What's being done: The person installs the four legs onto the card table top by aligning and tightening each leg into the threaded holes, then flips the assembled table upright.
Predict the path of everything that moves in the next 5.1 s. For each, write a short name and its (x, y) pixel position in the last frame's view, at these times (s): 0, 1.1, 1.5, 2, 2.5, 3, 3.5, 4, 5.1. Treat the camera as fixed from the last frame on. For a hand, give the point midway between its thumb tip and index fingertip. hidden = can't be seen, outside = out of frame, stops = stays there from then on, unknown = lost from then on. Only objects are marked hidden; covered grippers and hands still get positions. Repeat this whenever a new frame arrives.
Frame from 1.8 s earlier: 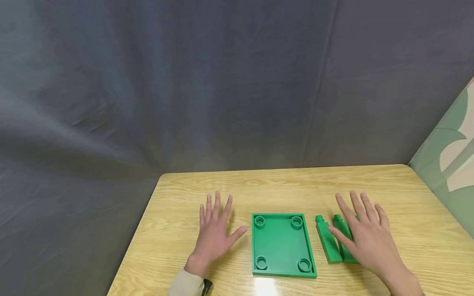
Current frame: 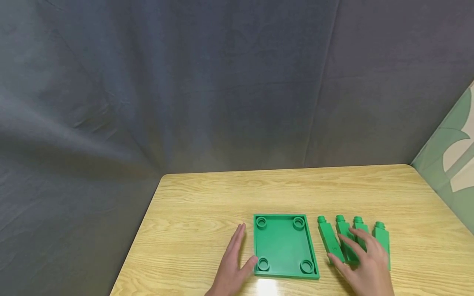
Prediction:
green square table leg: (330, 241) (330, 241) (329, 241) (325, 241) (328, 240) (336, 242) (336, 244) (323, 245) (283, 211)
left hand: (255, 238) (268, 253) stops
right hand: (336, 244) (336, 255) (336, 258) (341, 259) (346, 255) (350, 245) (352, 243) (338, 241) (291, 204)

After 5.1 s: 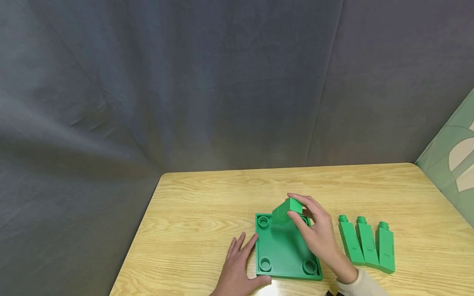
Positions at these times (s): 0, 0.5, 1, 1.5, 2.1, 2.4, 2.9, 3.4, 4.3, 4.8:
green square table leg: (286, 211) (272, 210) (268, 212) (264, 212) stops
right hand: (293, 204) (276, 203) (272, 203) (265, 204) stops

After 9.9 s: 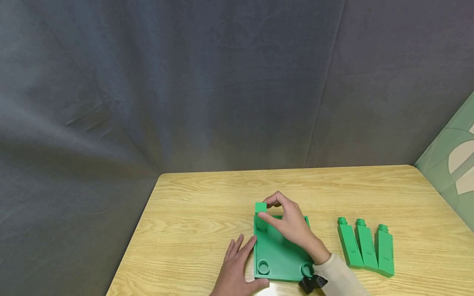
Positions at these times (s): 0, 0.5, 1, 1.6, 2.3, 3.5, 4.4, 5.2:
green square table leg: (350, 244) (350, 244) (350, 244) (350, 244) (350, 244) (349, 243) (341, 244) (337, 240)
right hand: (266, 210) (269, 204) (290, 211) (331, 229) (354, 233) (350, 249) (340, 250) (341, 246)

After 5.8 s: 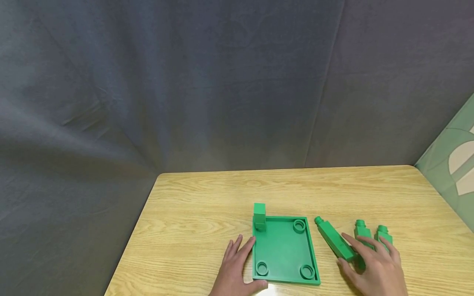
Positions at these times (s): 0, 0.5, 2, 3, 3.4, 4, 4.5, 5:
green square table leg: (335, 240) (340, 238) (348, 241) (316, 217) (309, 214) (305, 216) stops
right hand: (344, 245) (361, 240) (366, 235) (328, 208) (317, 204) (312, 207) (307, 206) (312, 203)

